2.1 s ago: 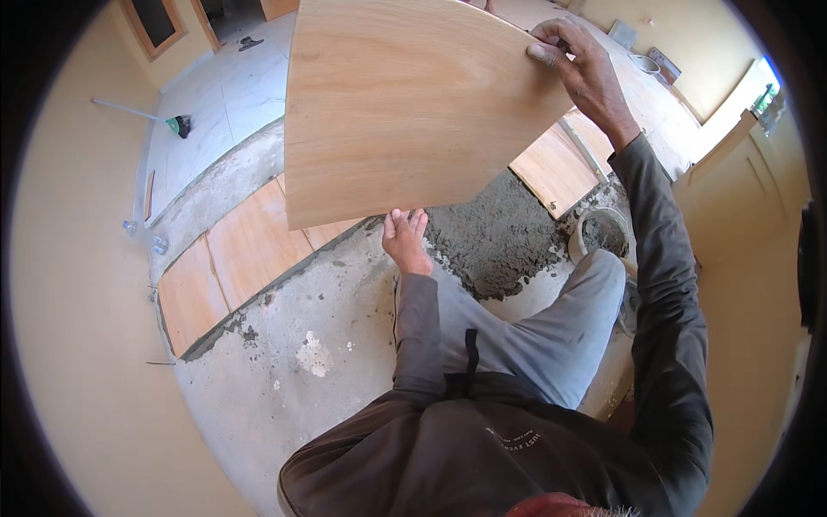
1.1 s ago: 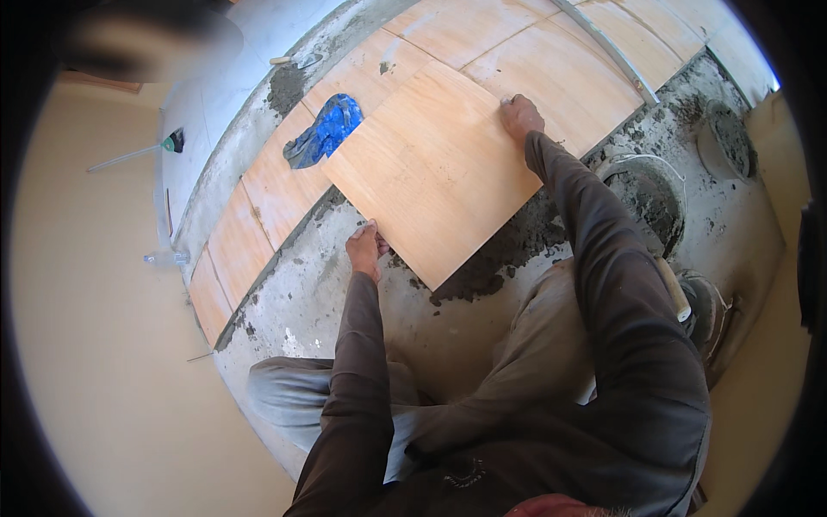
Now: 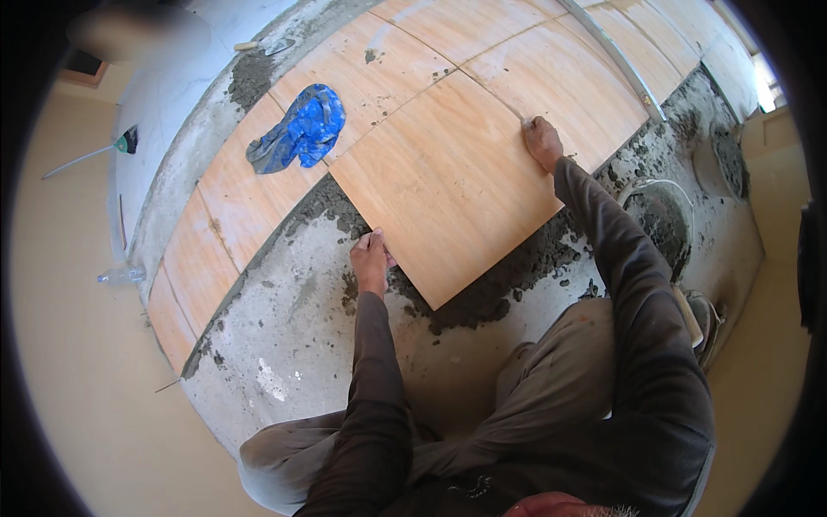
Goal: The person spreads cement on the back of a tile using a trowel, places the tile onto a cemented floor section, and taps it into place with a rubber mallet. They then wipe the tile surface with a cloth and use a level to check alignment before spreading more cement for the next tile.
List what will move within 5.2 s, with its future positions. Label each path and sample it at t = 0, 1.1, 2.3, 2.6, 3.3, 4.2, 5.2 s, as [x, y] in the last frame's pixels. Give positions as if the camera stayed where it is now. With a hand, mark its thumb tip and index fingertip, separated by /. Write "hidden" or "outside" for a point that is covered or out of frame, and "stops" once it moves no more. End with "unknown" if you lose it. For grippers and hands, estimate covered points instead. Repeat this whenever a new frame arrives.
rubber mallet with wooden handle: [605, 387] [605, 387] [605, 387] [605, 387] [588, 353] [556, 210] [534, 166]
left hand: [377, 228]/[386, 235] [389, 215]/[368, 220] [408, 217]/[366, 176] [401, 214]/[360, 174] [414, 224]/[401, 172] [412, 229]/[401, 176] [404, 240]/[394, 185]
right hand: [522, 119]/[530, 126] [460, 155]/[457, 131] [549, 294]/[550, 275] [601, 405]/[615, 401] [573, 382]/[582, 372] [548, 222]/[540, 236] [539, 209]/[538, 202]

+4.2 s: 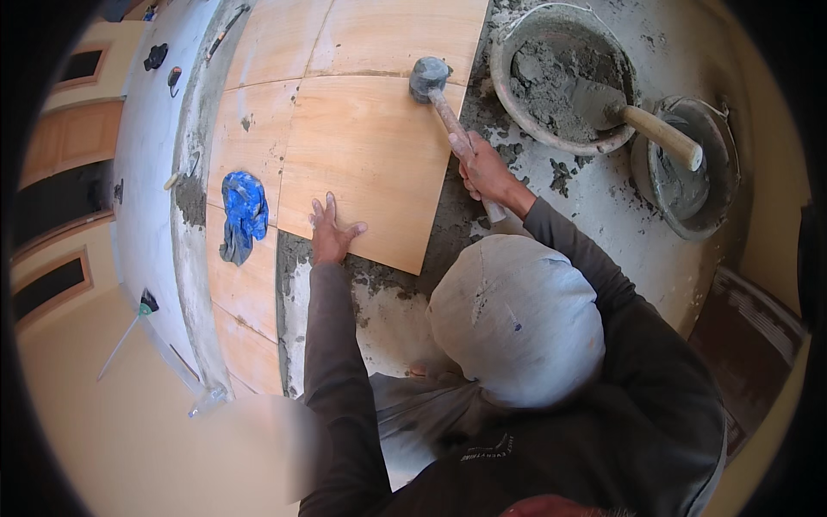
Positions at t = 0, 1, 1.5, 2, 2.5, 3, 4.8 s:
rubber mallet with wooden handle: [451, 125] [382, 113] [387, 105] [296, 110] [301, 195] [265, 196] [459, 110]
left hand: [365, 229]/[326, 195] [365, 241]/[328, 206] [373, 234]/[337, 198] [374, 234]/[340, 200] [380, 220]/[346, 187] [381, 230]/[347, 200] [453, 177]/[418, 147]
right hand: [446, 144]/[457, 160] [409, 146]/[416, 137] [415, 128]/[426, 121] [327, 124]/[345, 112] [332, 193]/[348, 173] [300, 200]/[325, 186] [480, 149]/[497, 155]

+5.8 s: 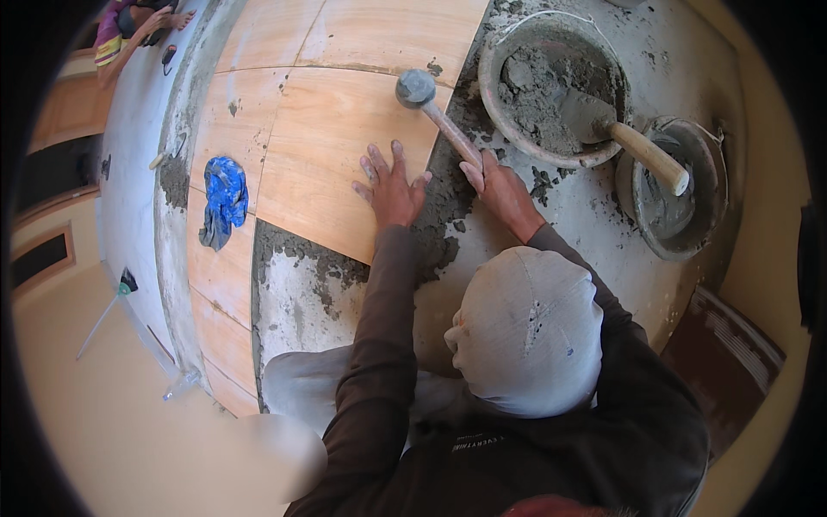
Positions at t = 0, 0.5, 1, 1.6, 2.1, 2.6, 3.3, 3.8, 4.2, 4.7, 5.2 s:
rubber mallet with wooden handle: [443, 124] [413, 102] [345, 63] [314, 64] [297, 57] [289, 123] [257, 154] [258, 190] [339, 88] [294, 63] [318, 93]
left hand: [426, 177]/[394, 144] [424, 178]/[393, 146] [353, 200]/[316, 165] [352, 196]/[320, 160] unknown
right hand: [463, 164]/[479, 167] [444, 149]/[463, 153] [380, 111]/[396, 94] [340, 84]/[367, 81] [323, 91]/[353, 85] [316, 135]/[337, 120] [287, 160]/[309, 140] [285, 184]/[298, 162] [353, 102]/[379, 89] [326, 87]/[351, 74] [350, 135]/[371, 125]

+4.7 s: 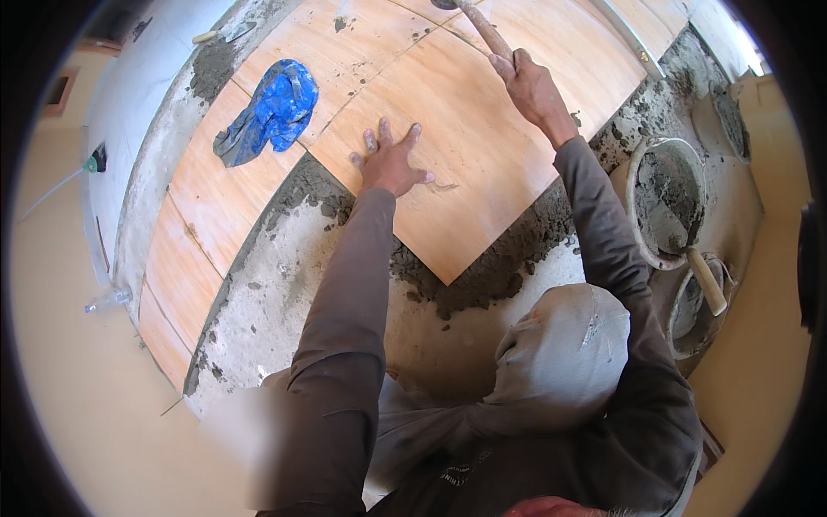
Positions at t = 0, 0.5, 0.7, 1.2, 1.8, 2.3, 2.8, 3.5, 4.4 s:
rubber mallet with wooden handle: [479, 23] [500, 69] [537, 96] [575, 160] [591, 167] [527, 215] [492, 245] [482, 150] [348, 122]
right hand: [498, 68]/[518, 73] [507, 129]/[524, 133] [541, 154]/[553, 162] [576, 199]/[582, 207] [591, 218]/[593, 225] [537, 265]/[547, 256] [522, 282]/[535, 270] [515, 197]/[532, 191] [401, 153]/[419, 137]

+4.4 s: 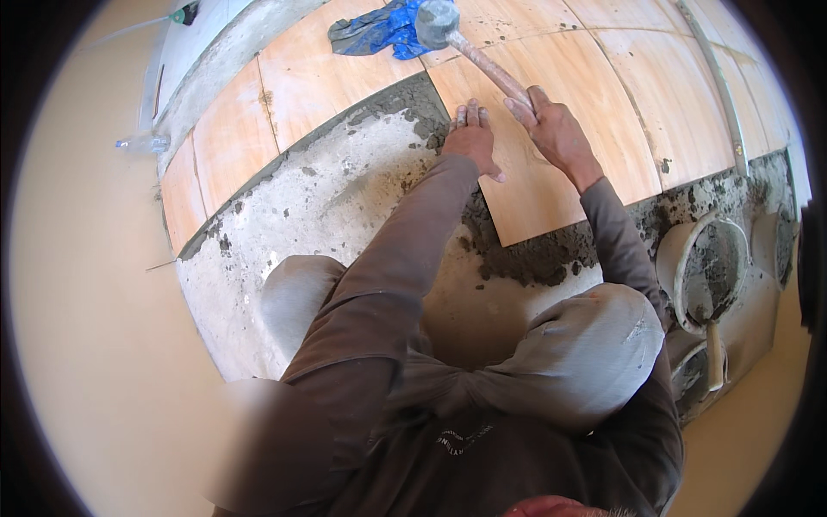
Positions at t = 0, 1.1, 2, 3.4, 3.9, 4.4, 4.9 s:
rubber mallet with wooden handle: [478, 59] [597, 45] [658, 158] [649, 189] [634, 241] [636, 156] [633, 76]
right hand: [515, 108]/[534, 103] [589, 99]/[599, 114] [644, 198]/[645, 210] [635, 228]/[635, 236] [621, 278]/[613, 287] [628, 206]/[629, 217] [637, 119]/[644, 135]

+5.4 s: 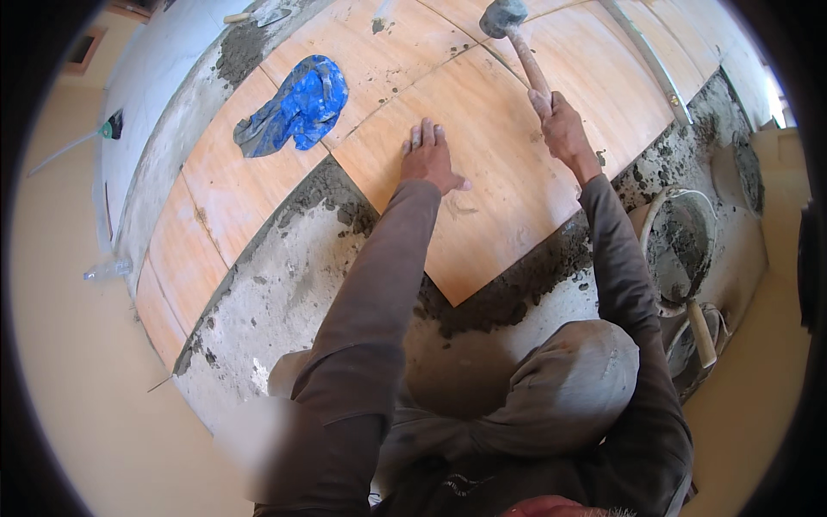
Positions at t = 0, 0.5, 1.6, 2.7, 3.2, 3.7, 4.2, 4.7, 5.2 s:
rubber mallet with wooden handle: [523, 54] [530, 39] [513, 52] [614, 160] [639, 252] [639, 248] [624, 274] [613, 241] [572, 212]
pale bucket of cement mortar: [675, 249] [675, 249] [675, 249] [697, 244] [719, 248] stops
left hand: [467, 185]/[437, 125] [466, 176]/[434, 117] [450, 172]/[422, 115] [450, 172]/[421, 115] [448, 168]/[414, 113] unknown
right hand: [537, 93]/[548, 114] [532, 83]/[540, 108] [517, 116]/[534, 128] [641, 199]/[647, 199] [631, 279]/[620, 280] [619, 259]/[608, 270] [604, 269]/[593, 278] [589, 247]/[581, 261] [582, 254]/[598, 235]

